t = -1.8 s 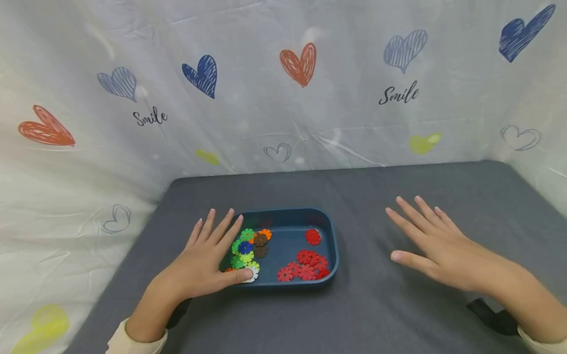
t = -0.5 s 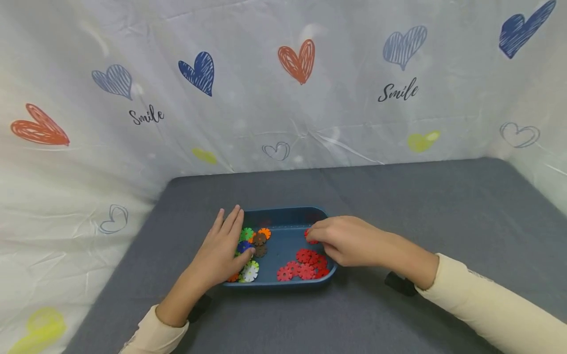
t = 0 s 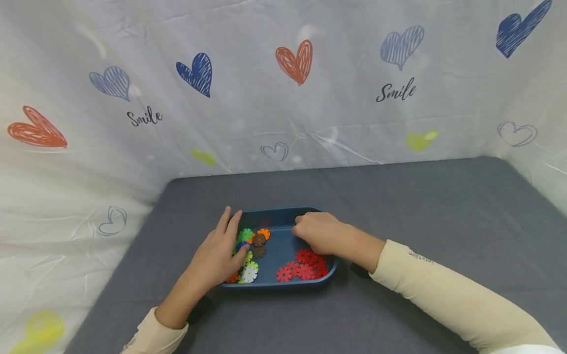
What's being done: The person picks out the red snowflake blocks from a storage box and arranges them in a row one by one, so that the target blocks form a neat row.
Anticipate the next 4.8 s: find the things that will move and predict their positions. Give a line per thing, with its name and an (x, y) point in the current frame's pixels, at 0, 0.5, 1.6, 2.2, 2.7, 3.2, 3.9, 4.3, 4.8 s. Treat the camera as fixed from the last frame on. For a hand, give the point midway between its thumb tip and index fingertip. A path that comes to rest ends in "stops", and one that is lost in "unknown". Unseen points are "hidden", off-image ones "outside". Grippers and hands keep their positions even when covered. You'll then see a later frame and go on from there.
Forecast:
red snowflake block: (304, 236) (298, 236) (305, 238) (316, 223) (330, 216) (341, 216) (343, 222) stops
right hand: (302, 240) (307, 242) (303, 235) (314, 221) (329, 214) (341, 213) (342, 217) (336, 209) (301, 233)

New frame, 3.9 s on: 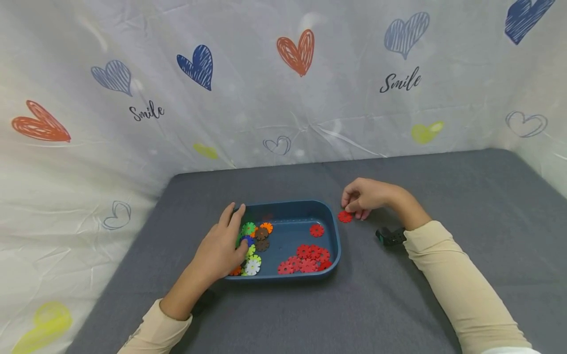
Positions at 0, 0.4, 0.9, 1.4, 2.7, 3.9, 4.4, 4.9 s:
red snowflake block: (317, 230) (317, 230) hidden hidden hidden (314, 229) (324, 216) (341, 209)
right hand: (345, 211) (339, 203) (303, 227) (308, 237) (311, 245) (312, 224) (323, 213) (343, 204)

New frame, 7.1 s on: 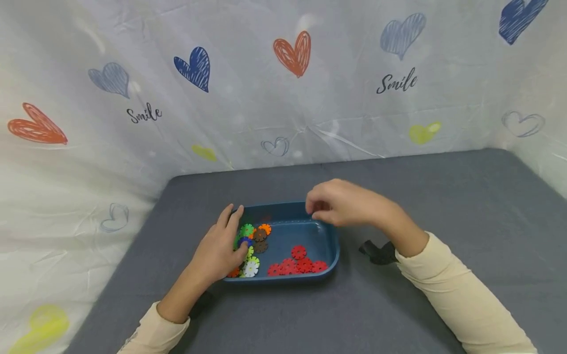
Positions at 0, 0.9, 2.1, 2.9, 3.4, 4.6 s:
red snowflake block: (275, 269) (287, 269) (298, 241) (316, 218) (331, 214) (373, 210)
right hand: (311, 219) (286, 281) (296, 240) (317, 214) (332, 209) (375, 207)

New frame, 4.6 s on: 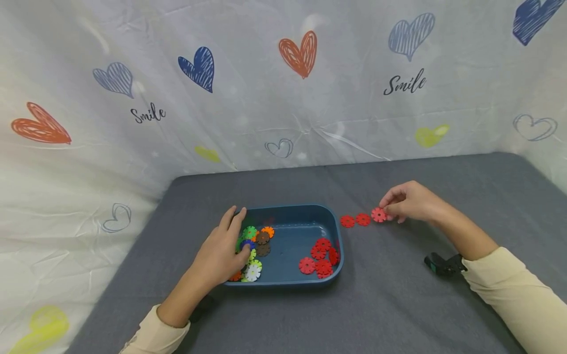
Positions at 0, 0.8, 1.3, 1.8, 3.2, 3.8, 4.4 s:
red snowflake block: (333, 257) (333, 257) (333, 257) (333, 257) (319, 238) (327, 233) (348, 228)
right hand: (381, 211) (382, 215) (373, 216) (322, 236) (318, 233) (329, 229) (350, 225)

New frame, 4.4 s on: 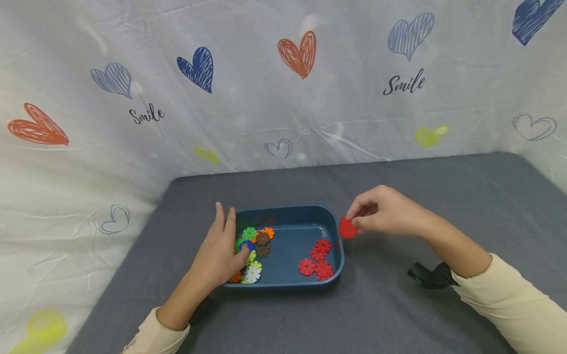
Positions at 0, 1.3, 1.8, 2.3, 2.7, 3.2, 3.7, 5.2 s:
red snowflake block: (348, 228) (392, 213) (396, 216) stops
right hand: (350, 226) (392, 210) (396, 213) (394, 216) (394, 214) (374, 209) (305, 260) (304, 247)

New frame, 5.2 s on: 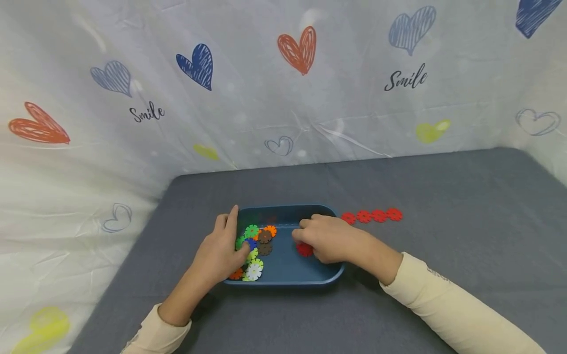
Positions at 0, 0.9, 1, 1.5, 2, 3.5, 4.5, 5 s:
red snowflake block: hidden (302, 235) (303, 235) (306, 231) (309, 227) (397, 206) (410, 211) (410, 213)
right hand: (305, 245) (310, 242) (311, 239) (305, 230) (311, 226) (398, 203) (410, 209) (405, 201)

